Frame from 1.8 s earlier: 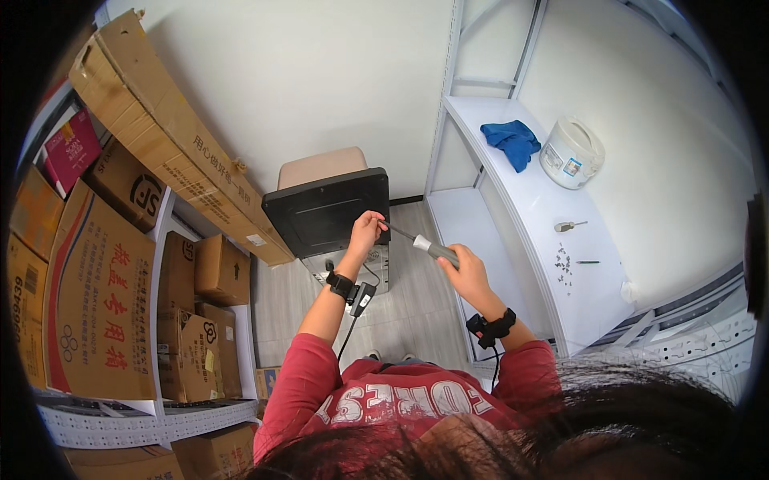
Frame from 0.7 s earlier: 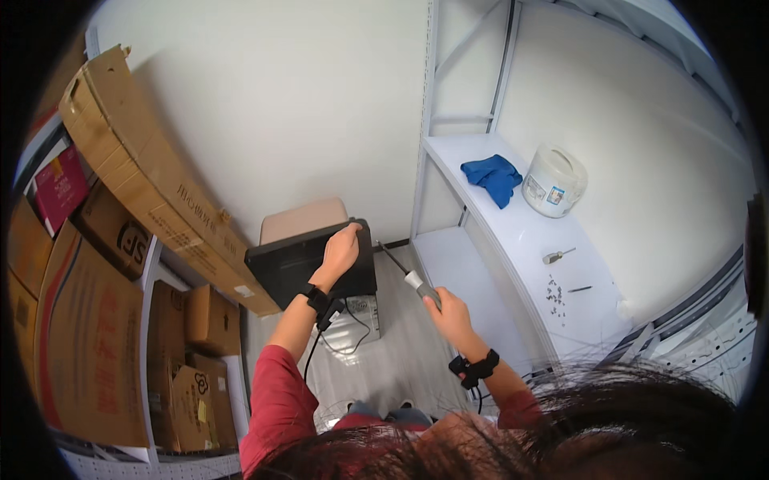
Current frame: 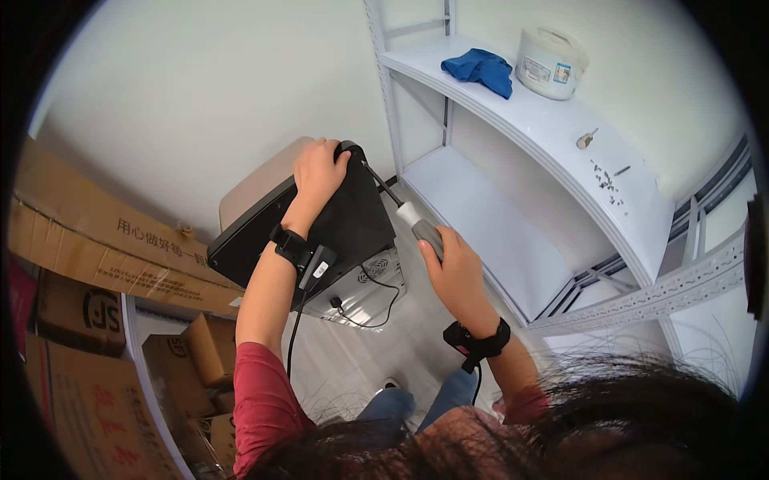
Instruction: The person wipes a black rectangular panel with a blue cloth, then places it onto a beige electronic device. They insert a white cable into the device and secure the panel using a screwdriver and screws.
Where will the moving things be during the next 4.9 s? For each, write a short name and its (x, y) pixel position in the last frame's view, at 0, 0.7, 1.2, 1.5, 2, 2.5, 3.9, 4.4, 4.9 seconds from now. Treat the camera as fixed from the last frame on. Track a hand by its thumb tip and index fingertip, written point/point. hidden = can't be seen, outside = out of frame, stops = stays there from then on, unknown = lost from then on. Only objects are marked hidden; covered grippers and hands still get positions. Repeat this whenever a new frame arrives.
gray and white screwdriver: (413, 220) (397, 206) (387, 181) (387, 175) (387, 174) (383, 162) (389, 162) (389, 178) (399, 165)
left hand: (346, 153)/(337, 147) (345, 153)/(336, 145) (352, 165)/(337, 157) (351, 164)/(335, 158) (352, 163)/(336, 159) (353, 168)/(337, 158) (358, 168)/(341, 160) stops
right hand: (422, 243)/(437, 232) (404, 229)/(421, 216) (391, 201)/(406, 181) (397, 204)/(410, 179) (404, 207)/(405, 177) (387, 192)/(406, 174) (405, 187)/(410, 163) (405, 209)/(417, 178) (408, 179)/(424, 163)

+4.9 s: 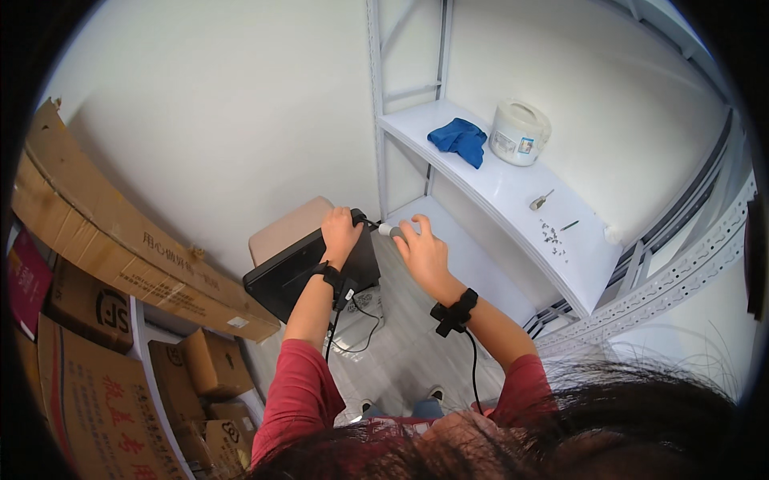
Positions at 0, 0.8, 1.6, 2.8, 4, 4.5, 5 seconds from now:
gray and white screwdriver: (390, 232) (392, 238) (395, 243) (396, 243) (402, 245) (404, 254) (397, 256)
right hand: (396, 241)/(407, 232) (401, 260)/(416, 247) (402, 259)/(416, 251) (400, 257)/(413, 250) (407, 255)/(423, 255) (410, 261)/(421, 261) (405, 270)/(413, 265)

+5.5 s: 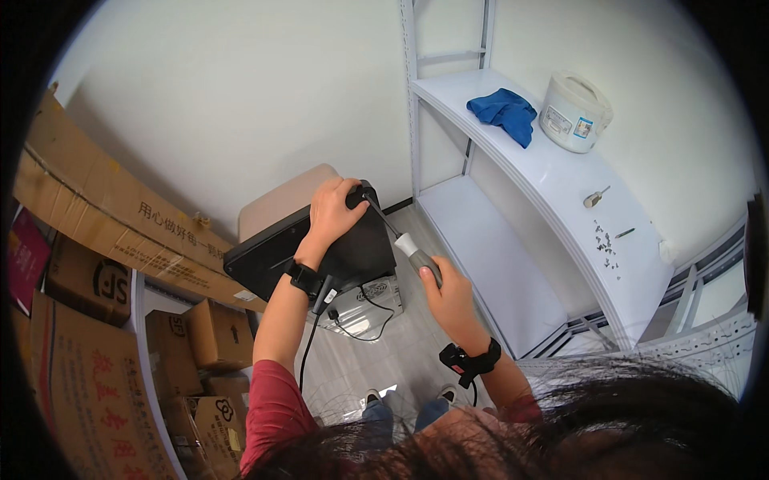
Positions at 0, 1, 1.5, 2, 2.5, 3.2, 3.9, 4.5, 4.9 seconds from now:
right hand: (421, 270)/(430, 261) (420, 270)/(429, 261) (421, 269)/(429, 261) (426, 267)/(432, 259) (425, 270)/(433, 263) (409, 277)/(421, 254) (405, 280)/(419, 259) (396, 290)/(416, 270) (411, 282)/(425, 263)

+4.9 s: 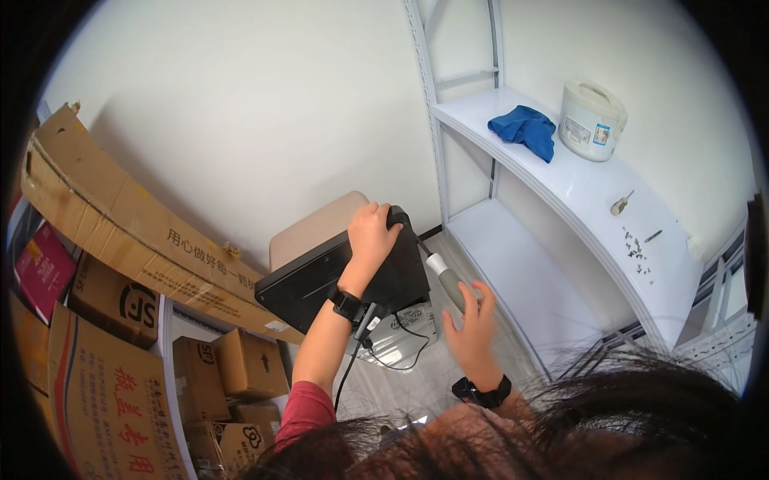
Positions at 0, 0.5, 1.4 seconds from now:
right hand: (449, 304)/(463, 283) (435, 309)/(458, 286) (442, 290)/(469, 264)

